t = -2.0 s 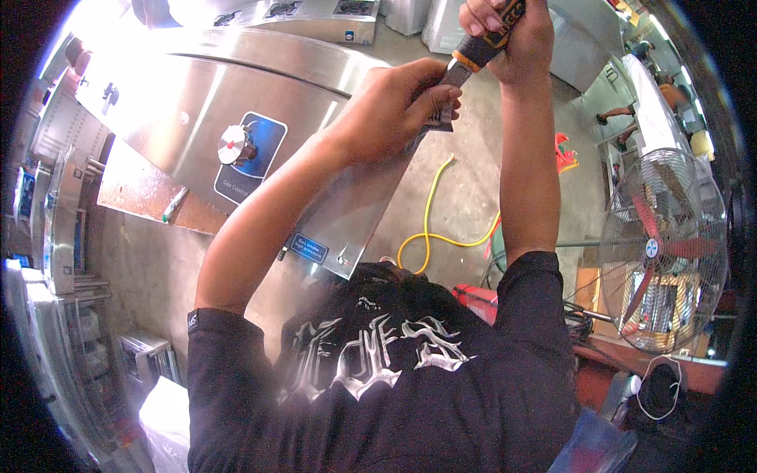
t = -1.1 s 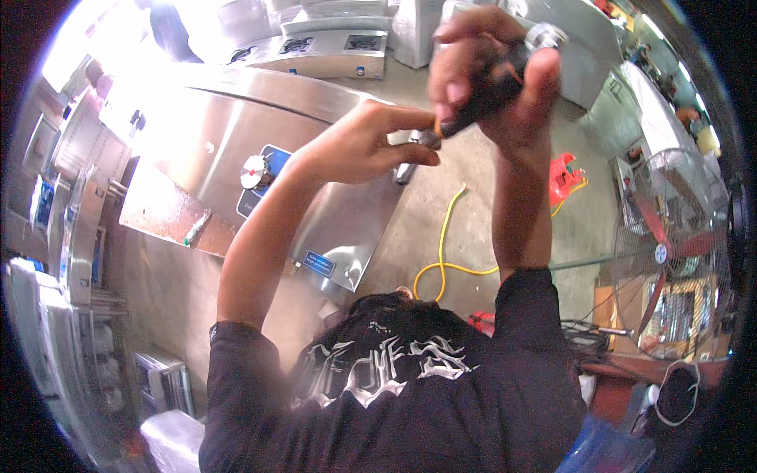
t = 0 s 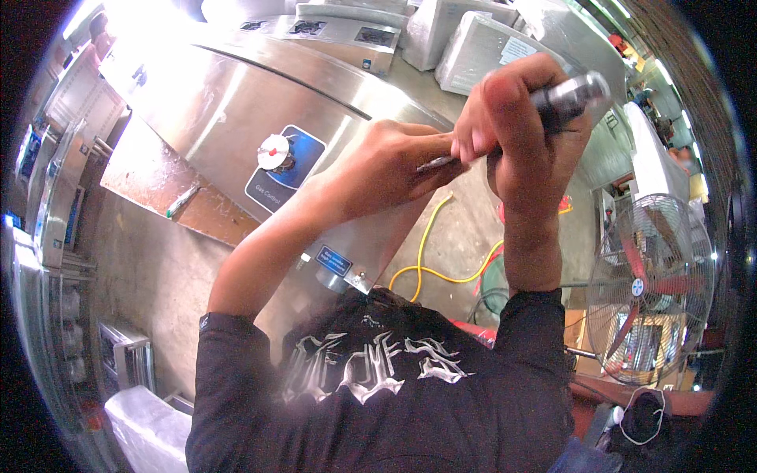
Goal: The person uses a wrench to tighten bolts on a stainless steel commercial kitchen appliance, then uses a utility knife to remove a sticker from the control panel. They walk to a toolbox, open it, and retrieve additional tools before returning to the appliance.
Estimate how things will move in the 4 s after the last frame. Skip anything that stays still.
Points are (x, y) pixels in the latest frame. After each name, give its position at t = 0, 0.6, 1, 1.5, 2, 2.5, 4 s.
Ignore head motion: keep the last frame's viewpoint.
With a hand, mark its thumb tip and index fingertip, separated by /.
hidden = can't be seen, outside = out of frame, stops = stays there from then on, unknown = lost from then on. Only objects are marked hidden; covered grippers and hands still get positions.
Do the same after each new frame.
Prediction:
adjustable wrench with black and orange handle: (491, 140) (584, 183) (579, 209) (551, 216) (498, 248) (436, 266) (497, 242)
left hand: (453, 172)/(460, 152) (426, 191)/(439, 178) (426, 185)/(425, 174) (403, 179)/(417, 160) (399, 189)/(413, 167) (392, 188)/(414, 166) (403, 197)/(414, 171)
right hand: (481, 79)/(485, 84) (661, 222)/(645, 158) (635, 215)/(621, 182) (618, 265)/(626, 221) (537, 323)/(552, 283) (429, 340)/(452, 320) (550, 315)/(558, 269)

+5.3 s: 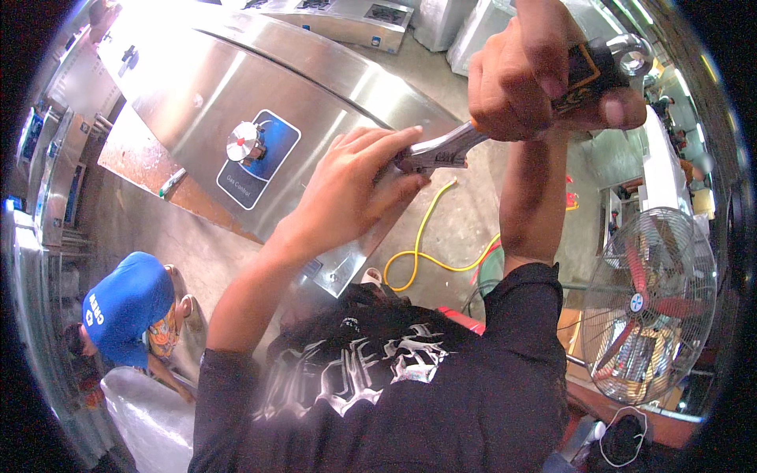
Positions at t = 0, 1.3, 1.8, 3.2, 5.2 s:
adjustable wrench with black and orange handle: (487, 128) (504, 44) (482, 46) (441, 30) (483, 256)
left hand: (410, 176)/(409, 137) (417, 154)/(402, 134) (408, 163)/(403, 141) (433, 135)/(411, 115) (386, 175)/(386, 162)
right hand: (649, 60)/(565, 59) (623, 112)/(543, 58) (577, 88)/(481, 17) outside (473, 235)/(475, 240)

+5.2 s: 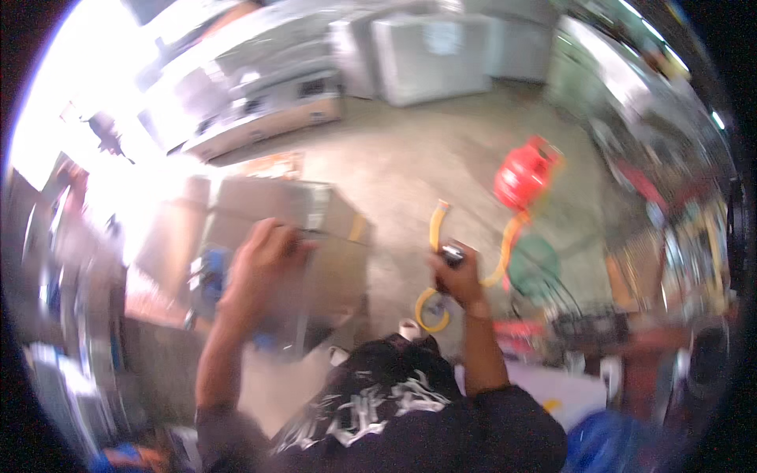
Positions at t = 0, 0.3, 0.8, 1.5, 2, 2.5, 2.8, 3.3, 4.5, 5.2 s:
adjustable wrench with black and orange handle: (447, 270) (453, 290) (435, 288) (411, 382) (321, 377) (162, 328) (114, 304) (88, 275) (92, 175) (94, 175)
left hand: (302, 249)/(297, 239) (315, 249)/(315, 234) (300, 262)/(296, 245) (242, 319)/(239, 310) (252, 318)/(252, 306) (179, 304)/(181, 301) (147, 303)/(154, 293) (101, 298)/(101, 295) (89, 207)/(92, 203) (96, 189)/(99, 170)
right hand: (427, 256)/(432, 259) (445, 260)/(450, 262) (426, 256)/(431, 260) (398, 370)/(405, 375) (311, 374)/(319, 378) (153, 328)/(169, 321) (108, 305)/(119, 293) (76, 257)/(76, 254) (80, 172)/(83, 171) (81, 163)/(84, 164)

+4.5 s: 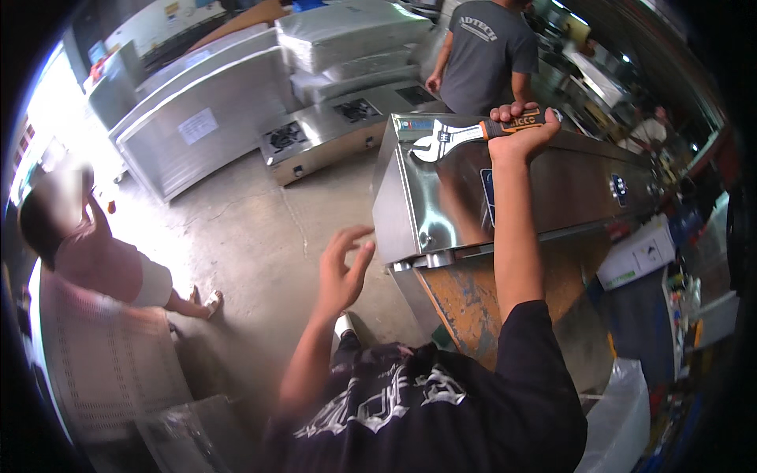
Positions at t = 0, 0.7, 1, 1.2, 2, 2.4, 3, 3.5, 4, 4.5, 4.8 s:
adjustable wrench with black and orange handle: (485, 130) (489, 132) (470, 113) (452, 101) (432, 110) (432, 113) (460, 112) (455, 107) (445, 97) (415, 110) (421, 128)
left hand: (373, 243)/(371, 229) (416, 178)/(395, 129) (419, 181)/(395, 132) (418, 178)/(395, 130) (444, 146)/(448, 119) (448, 142)/(444, 139) (464, 125)/(450, 125) (467, 133)/(452, 125) (462, 122)/(447, 117) (433, 162)/(438, 149) (434, 166)/(435, 156)
right hand: (549, 110)/(528, 108) (538, 89)/(519, 93) (513, 52)/(498, 65) (492, 31)/(472, 48) (402, 81)/(421, 63) (457, 102)/(442, 70) (516, 47)/(508, 71) (500, 52)/(477, 35) (502, 19)/(463, 35) (423, 49)/(414, 52) (429, 126)/(431, 87)

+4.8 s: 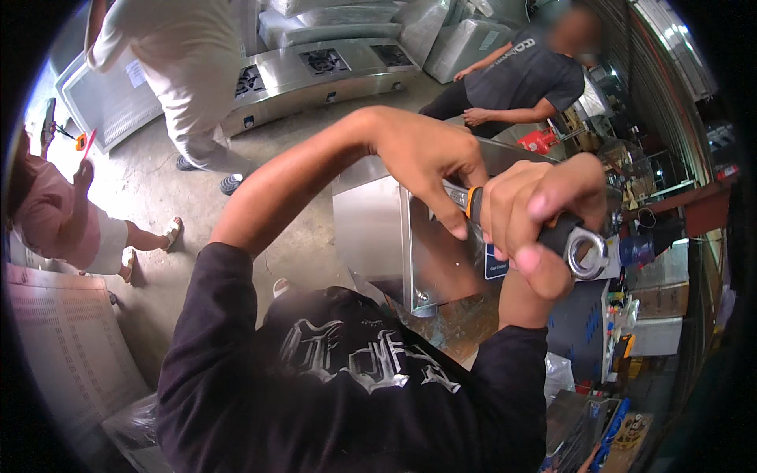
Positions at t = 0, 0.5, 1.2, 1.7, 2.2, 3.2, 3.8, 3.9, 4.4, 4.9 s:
adjustable wrench with black and orange handle: (475, 205) (488, 208) (503, 160) (504, 202) (507, 229) (505, 197) (502, 179) (503, 184) (503, 166) (499, 143)
left hand: (466, 245)/(461, 214) (474, 224)/(471, 203) (490, 185)/(483, 157) (479, 201)/(482, 194) (487, 216)/(491, 213) (472, 193)/(473, 180) (463, 197)/(468, 173) (472, 199)/(479, 175) (482, 186)/(486, 163) (481, 157)/(482, 147)
right hand: (517, 260)/(538, 192) (624, 254)/(573, 226) (614, 121)/(573, 113) (606, 244)/(586, 191) (591, 255)/(576, 251) (592, 197)/(576, 194) (637, 217)/(578, 226) (625, 242)/(584, 241) (611, 125)/(566, 122) (569, 70)/(546, 85)

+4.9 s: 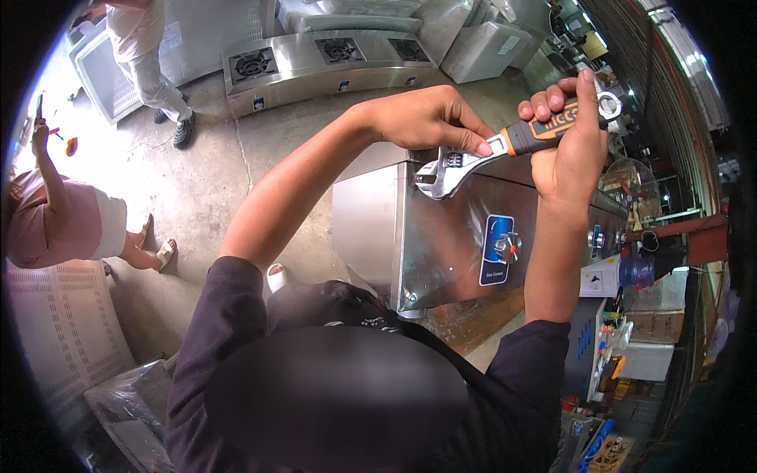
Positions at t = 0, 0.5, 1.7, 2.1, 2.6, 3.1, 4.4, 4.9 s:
adjustable wrench with black and orange handle: (507, 142) (471, 158) (601, 262) (546, 345) (498, 342) (468, 373) (455, 385) (457, 378)
left hand: (486, 155)/(489, 146) (461, 189)/(474, 179) (404, 181)/(415, 183) (406, 178)/(415, 183) (416, 182)/(426, 178) (414, 293)/(452, 280) (412, 350)/(421, 331) (420, 337)/(432, 320)
right hand: (588, 71)/(563, 85) (614, 201)/(509, 150) (688, 333)/(646, 269) (634, 381)/(620, 327) (581, 395)/(576, 347) (514, 460)/(526, 414) outside/(488, 430) (492, 472)/(491, 424)

